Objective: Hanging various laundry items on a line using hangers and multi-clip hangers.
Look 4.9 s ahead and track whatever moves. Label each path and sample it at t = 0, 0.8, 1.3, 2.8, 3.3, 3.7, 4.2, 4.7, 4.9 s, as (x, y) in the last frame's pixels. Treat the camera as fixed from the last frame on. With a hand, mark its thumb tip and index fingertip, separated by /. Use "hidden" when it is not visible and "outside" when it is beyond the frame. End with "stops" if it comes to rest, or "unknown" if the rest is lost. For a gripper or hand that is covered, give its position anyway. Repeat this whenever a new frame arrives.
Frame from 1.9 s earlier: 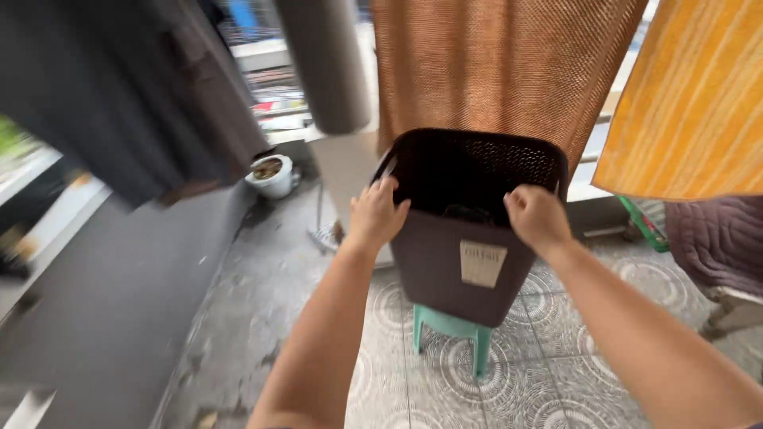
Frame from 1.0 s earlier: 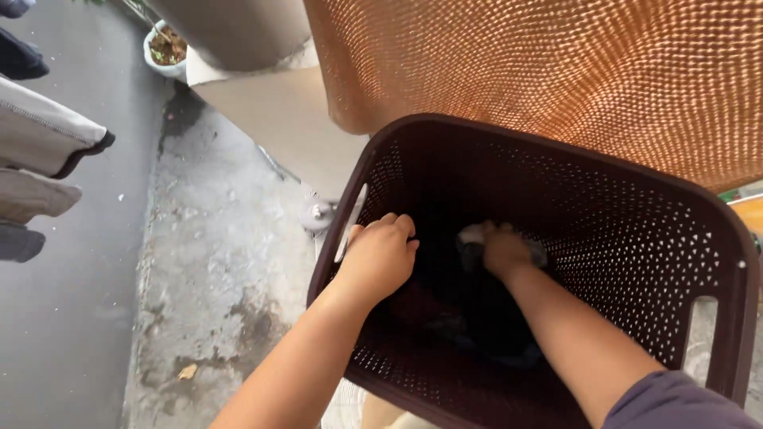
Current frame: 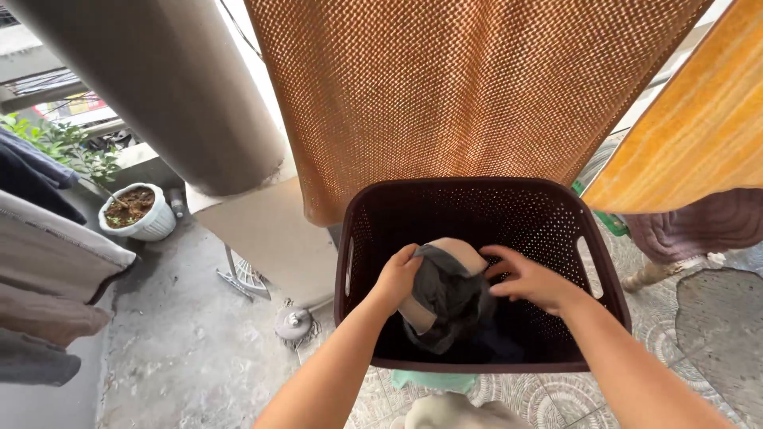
gray padded tank top: (448, 294) (418, 264) (416, 268) (643, 373) outside outside outside hidden outside
left hand: (422, 256)/(430, 254) (380, 232)/(397, 216) (369, 235)/(398, 225) (326, 314)/(340, 258) outside unknown
right hand: (494, 293)/(483, 252) (458, 273)/(457, 280) (466, 276)/(460, 274) unknown

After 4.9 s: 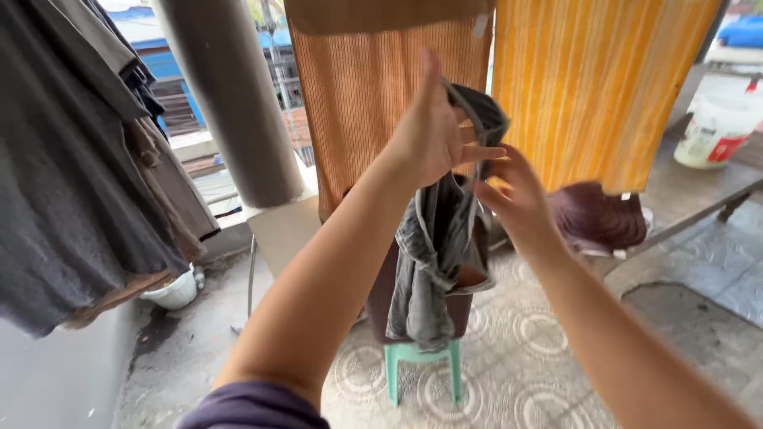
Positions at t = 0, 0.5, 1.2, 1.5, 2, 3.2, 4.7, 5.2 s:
gray padded tank top: (441, 226) (491, 266) (433, 306) (466, 320) (529, 301) (475, 278) (554, 297) (539, 243)
left hand: (411, 56)/(452, 72) (393, 265)/(391, 260) (484, 135)/(458, 148) (424, 140)/(425, 151) (514, 295)/(524, 259) (458, 245)/(461, 186) (489, 350)/(496, 344) (503, 270)/(510, 270)
right hand: (503, 176)/(506, 160) (610, 129)/(610, 130) (474, 200)/(461, 210) (474, 271)/(474, 256) (539, 209)/(537, 200) (502, 281)/(491, 272) (563, 197)/(543, 190) (578, 134)/(570, 131)

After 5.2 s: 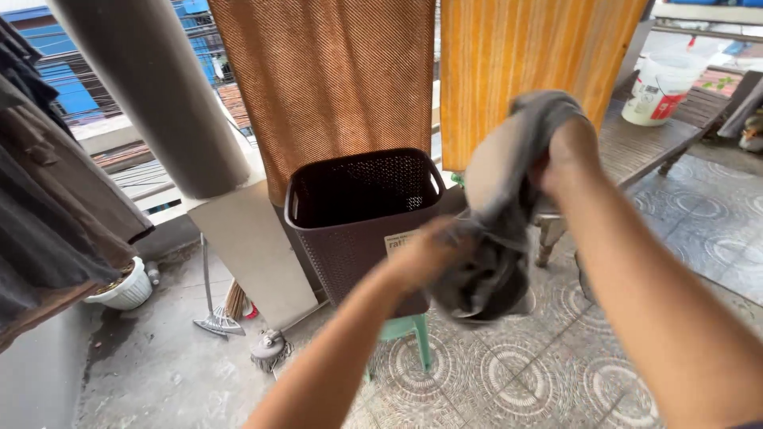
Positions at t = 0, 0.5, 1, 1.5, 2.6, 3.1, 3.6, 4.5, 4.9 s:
gray padded tank top: (501, 220) (428, 274) (421, 294) (478, 322) (486, 238) (422, 290) (458, 313) (390, 297) (398, 285)
left hand: (466, 251)/(473, 250) (386, 172)/(423, 170) (391, 238)/(351, 241) (376, 285)/(377, 278) (388, 280)/(408, 275) (405, 237)/(408, 261) (348, 308)/(349, 317) (360, 262)/(359, 243) (376, 323)/(360, 252)
right hand: (538, 99)/(530, 96) (476, 256)/(461, 250) (439, 239)/(444, 227) (468, 274)/(478, 260) (582, 220)/(552, 178) (444, 310)/(432, 286) (513, 234)/(500, 231) (465, 248)/(460, 253) (450, 235)/(452, 250)

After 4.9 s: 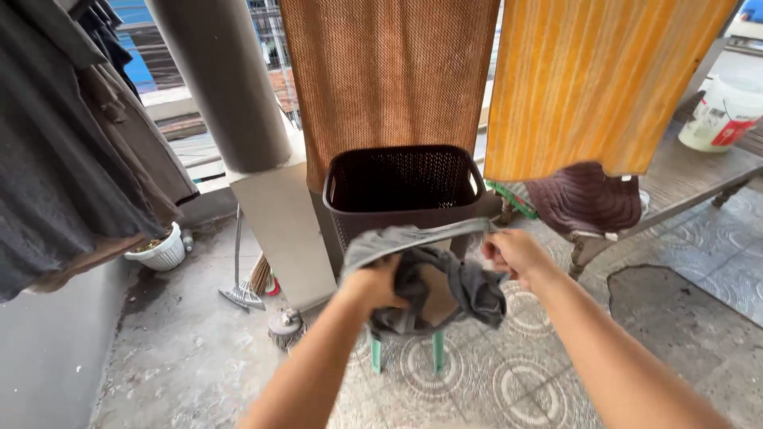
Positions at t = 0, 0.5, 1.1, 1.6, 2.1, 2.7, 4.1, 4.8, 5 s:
gray padded tank top: (429, 280) (462, 311) (476, 317) (492, 292) (355, 215) (413, 345) outside (510, 310) (599, 120)
left hand: (404, 313)/(396, 242) (430, 255)/(433, 246) (454, 319)/(443, 301) (378, 265)/(378, 256) (259, 88)/(254, 84) (330, 360)/(351, 312) (320, 355)/(321, 361) (370, 191)/(369, 182) (404, 114)/(396, 127)
right hand: (487, 237)/(488, 252) (497, 269)/(509, 280) (563, 213)/(550, 216) (617, 188)/(611, 194) (557, 139)/(537, 129) (443, 321)/(427, 300) (510, 331)/(483, 356) (712, 213)/(713, 211) outside

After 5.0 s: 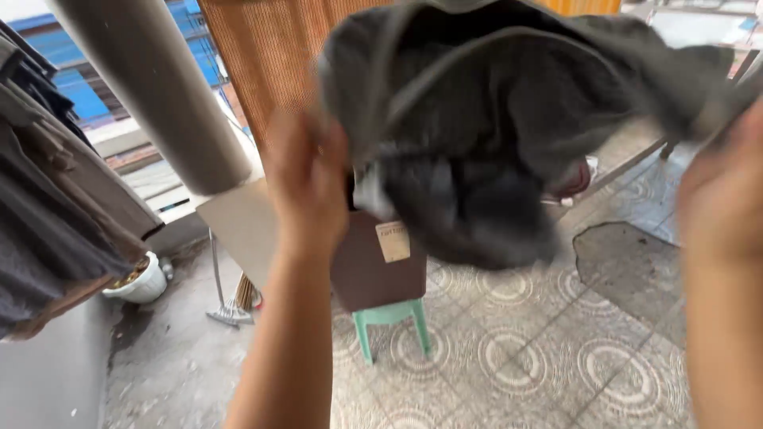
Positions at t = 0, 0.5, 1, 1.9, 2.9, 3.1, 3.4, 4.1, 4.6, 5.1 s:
gray padded tank top: (489, 119) (449, 335) (466, 248) (390, 237) (353, 200) (353, 200) (353, 200) (353, 200) (353, 200) (386, 279)
green plastic hanger: hidden hidden hidden hidden hidden outside outside outside (386, 141) (390, 172)
left hand: (331, 135)/(326, 147) (339, 242)/(348, 248) (320, 128)/(327, 111) (273, 117)/(281, 123) (312, 176)/(303, 167) (187, 92)/(163, 60) outside outside (335, 155)/(328, 156) (354, 248)/(344, 253)
right hand: (717, 147)/(699, 156) (550, 225)/(542, 234) (583, 91)/(574, 89) (454, 102)/(448, 105) (368, 165)/(373, 169) (285, 62)/(280, 53) outside outside (395, 122)/(395, 136) (410, 163)/(401, 175)

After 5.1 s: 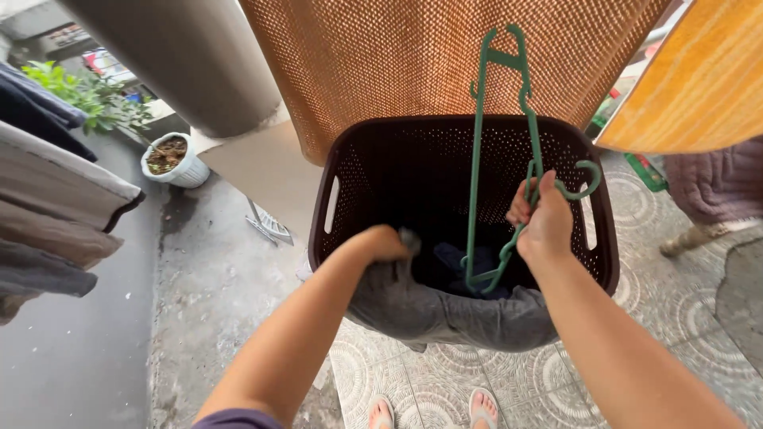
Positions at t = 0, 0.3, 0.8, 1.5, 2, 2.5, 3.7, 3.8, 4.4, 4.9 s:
gray padded tank top: (447, 316) (427, 303) (427, 363) (463, 403) (419, 364) (381, 420) hidden hidden hidden hidden
green plastic hanger: (507, 173) (477, 175) (532, 219) (487, 270) (442, 259) (341, 337) outside outside hidden hidden
left hand: (412, 255)/(396, 252) (352, 169)/(369, 168) (334, 249)/(355, 250) (379, 315)/(360, 306) (334, 343)/(311, 330) outside/(207, 414) outside unknown
right hand: (555, 169)/(528, 189) (532, 166)/(509, 186) (547, 185)/(553, 206) (463, 240)/(474, 218) (444, 257)/(457, 259) (500, 216)/(513, 205) outside outside unknown

